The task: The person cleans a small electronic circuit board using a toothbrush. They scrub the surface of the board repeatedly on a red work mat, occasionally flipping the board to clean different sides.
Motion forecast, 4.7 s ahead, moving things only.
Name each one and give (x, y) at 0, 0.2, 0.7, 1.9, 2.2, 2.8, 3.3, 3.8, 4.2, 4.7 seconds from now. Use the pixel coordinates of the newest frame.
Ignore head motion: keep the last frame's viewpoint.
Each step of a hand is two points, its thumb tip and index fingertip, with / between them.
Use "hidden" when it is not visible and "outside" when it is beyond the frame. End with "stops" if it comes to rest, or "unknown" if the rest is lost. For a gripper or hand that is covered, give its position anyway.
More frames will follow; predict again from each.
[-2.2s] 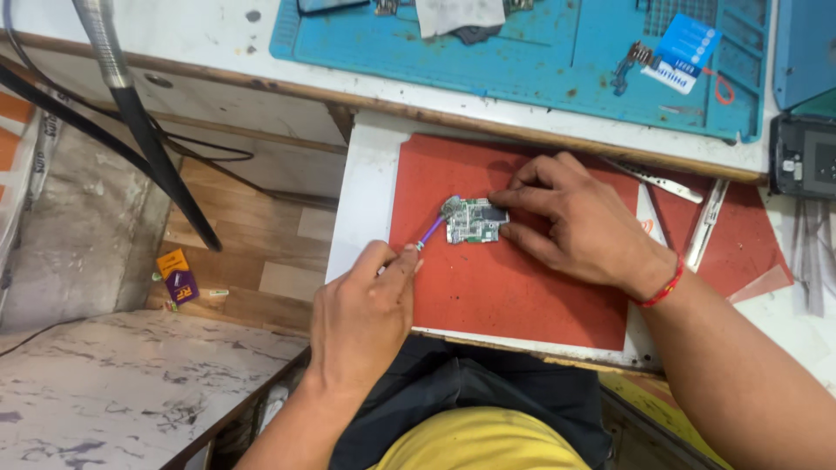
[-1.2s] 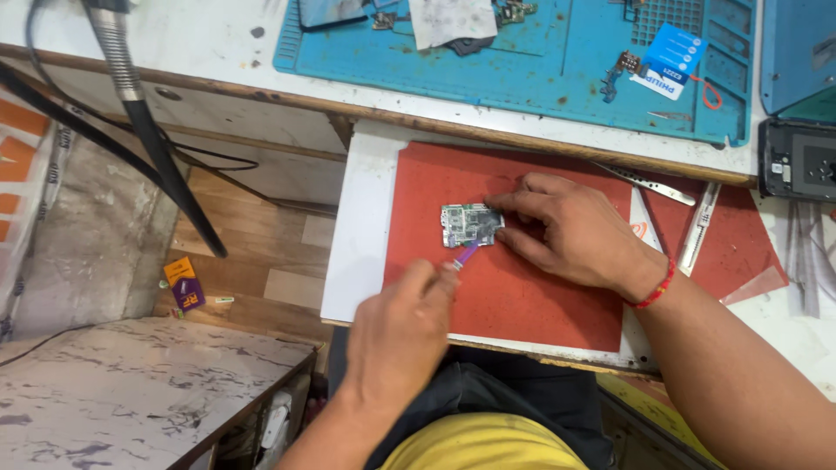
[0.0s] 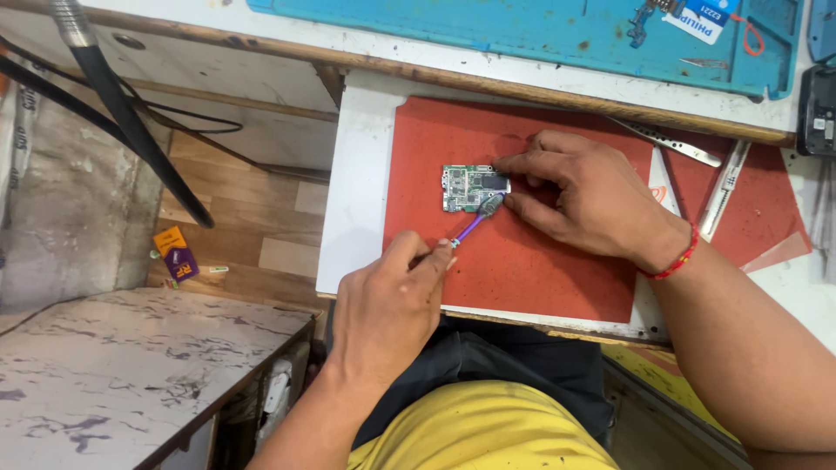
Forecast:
purple toothbrush: (451, 247) (445, 241) (447, 244) (409, 221) (420, 232) (420, 225) (435, 238) (426, 223) (438, 241) (438, 243)
small green circuit board: (474, 188) (476, 188) (479, 192) (485, 200) (482, 201) (482, 203) (478, 200) stops
left hand: (450, 260)/(450, 250) (440, 257)/(445, 244) (440, 259)/(445, 246) (408, 236)/(408, 225) (414, 249)/(422, 246) (418, 239)/(422, 228) (428, 252)/(433, 239) (421, 236)/(426, 229) (431, 254)/(439, 245) (429, 258)/(437, 249)
right hand: (517, 201)/(503, 167) (514, 203)/(501, 160) (496, 220)/(489, 173) (506, 228)/(488, 182) (504, 227)/(486, 180) (501, 230)/(485, 183) (503, 226)/(486, 174) (505, 223)/(495, 175) stops

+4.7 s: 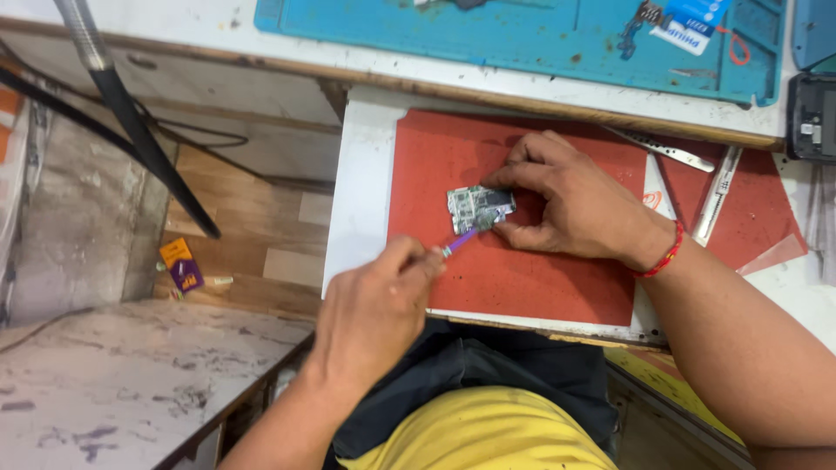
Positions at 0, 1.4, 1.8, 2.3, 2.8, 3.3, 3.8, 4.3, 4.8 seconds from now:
purple toothbrush: (440, 255) (444, 255) (442, 258) (437, 252) (457, 283) (491, 296) (578, 236) (541, 231) (538, 212)
left hand: (432, 269)/(440, 261) (433, 272)/(442, 260) (438, 272)/(442, 265) (436, 271)/(439, 260) (443, 281)/(461, 270) (472, 304)/(479, 291) (473, 243)/(452, 186) (482, 237)/(450, 196) (483, 235)/(454, 198)
right hand: (505, 235)/(494, 189) (506, 234)/(493, 190) (505, 234)/(492, 189) (505, 237)/(492, 190) (486, 294)/(473, 250) (494, 335)/(483, 277) (587, 252)/(578, 223) (567, 262)/(540, 219) (559, 259)/(523, 210)

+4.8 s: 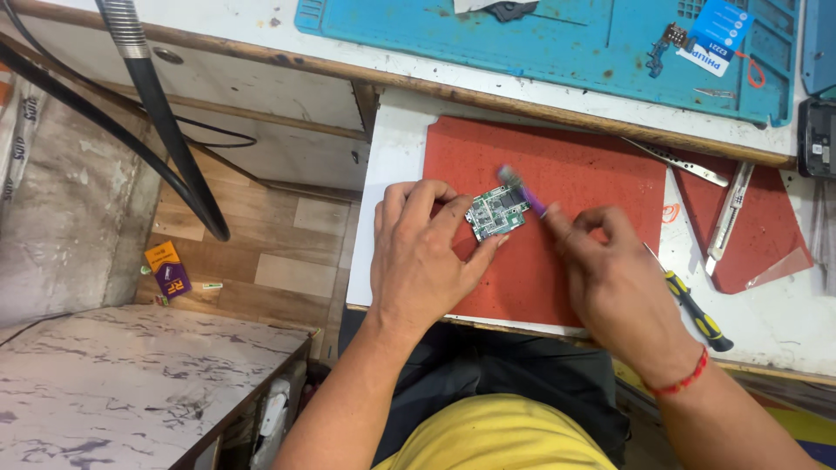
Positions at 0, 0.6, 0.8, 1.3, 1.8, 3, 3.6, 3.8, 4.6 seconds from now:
purple toothbrush: (551, 219) (527, 258) (520, 235) (547, 233) (537, 242) (536, 245) (536, 245) (543, 243) (544, 225)
left hand: (499, 241)/(472, 204) (492, 247)/(478, 181) (494, 249)/(469, 173) (494, 260)/(479, 192) (500, 249)/(464, 210) (505, 247)/(466, 216) (503, 248)/(466, 218) (501, 249)/(464, 220) (500, 249)/(469, 215)
right hand: (570, 266)/(538, 217) (563, 290)/(523, 244) (552, 275)/(520, 231) (566, 271)/(538, 227) (570, 273)/(539, 222) (567, 280)/(536, 235) (575, 274)/(542, 224) (572, 269)/(546, 225) (576, 276)/(544, 220)

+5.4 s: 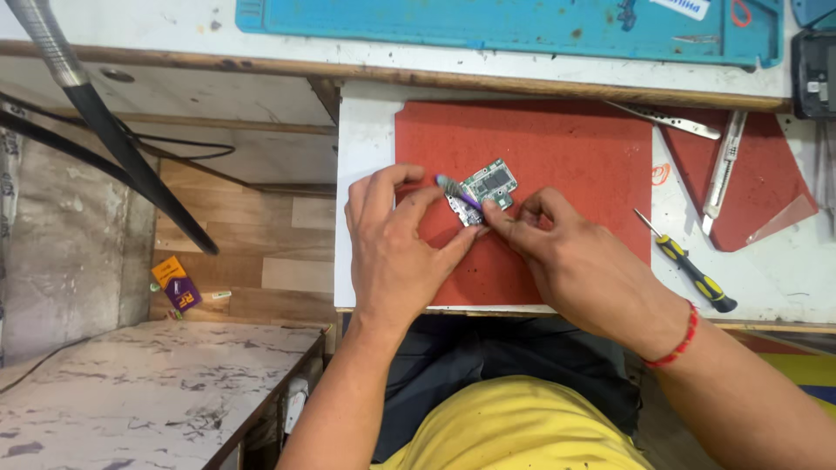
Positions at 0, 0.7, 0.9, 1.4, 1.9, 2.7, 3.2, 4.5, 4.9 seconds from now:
purple toothbrush: (491, 215) (507, 228) (502, 230) (518, 211) (523, 211) (539, 217) (533, 207) (519, 225) (513, 230)
right hand: (546, 250)/(497, 204) (552, 260)/(502, 216) (553, 259)/(498, 211) (557, 252)/(506, 209) (565, 252)/(517, 203) (583, 247)/(522, 198) (575, 257)/(531, 199) (569, 264)/(519, 211) (569, 262)/(519, 207)

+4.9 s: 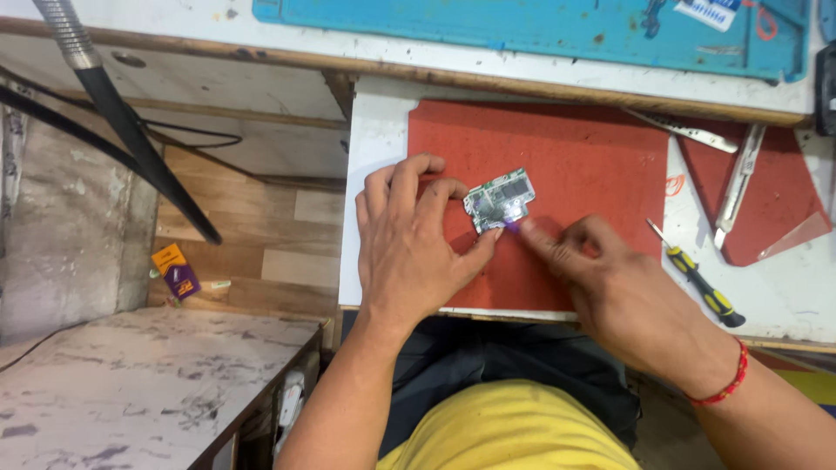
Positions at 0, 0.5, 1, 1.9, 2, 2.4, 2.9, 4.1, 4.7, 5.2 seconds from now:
purple toothbrush: (528, 232) (520, 231) (520, 232) (528, 217) (541, 198) (544, 204) (565, 214) (541, 224) (550, 213) (529, 220)
right hand: (581, 269)/(535, 210) (574, 270)/(522, 215) (571, 270)/(522, 212) (577, 257)/(528, 197) (575, 246)/(532, 194) (576, 251)/(536, 201) (599, 261)/(558, 209) (593, 259)/(543, 204) (589, 249)/(547, 196) (592, 256)/(535, 199)

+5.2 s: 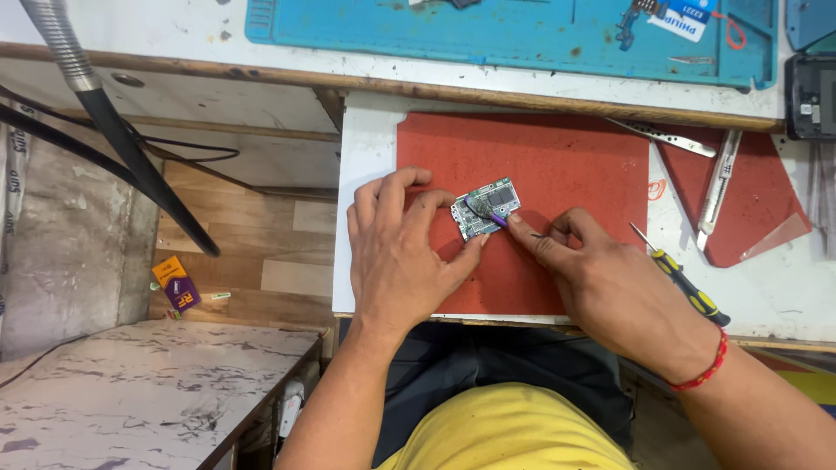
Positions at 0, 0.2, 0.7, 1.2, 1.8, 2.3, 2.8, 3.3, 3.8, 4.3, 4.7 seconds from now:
purple toothbrush: (517, 230) (534, 221) (529, 226) (535, 213) (542, 218) (513, 233) (439, 239) (413, 229) (395, 254) (420, 243) (417, 249)
small green circuit board: (485, 209) (483, 206) (482, 209) (480, 212) (481, 213) (472, 189) (480, 198) (468, 201) (481, 208) stops
left hand: (478, 241)/(450, 208) (474, 238)/(448, 197) (473, 242)/(445, 204) (474, 245)/(446, 207) (474, 244)/(446, 206) (516, 253)/(492, 217) (439, 253)/(446, 220) (405, 250)/(409, 215) (391, 273)/(400, 249) (423, 267)/(424, 238) (419, 269)/(418, 244)
right hand: (579, 265)/(523, 209) (584, 248)/(536, 197) (570, 266)/(521, 213) (566, 255)/(525, 201) (574, 262)/(533, 212) (523, 261)/(519, 206) (511, 220)/(494, 172) (506, 219)/(494, 179) (510, 219)/(499, 182) (510, 225)/(497, 189) (510, 225)/(496, 188)

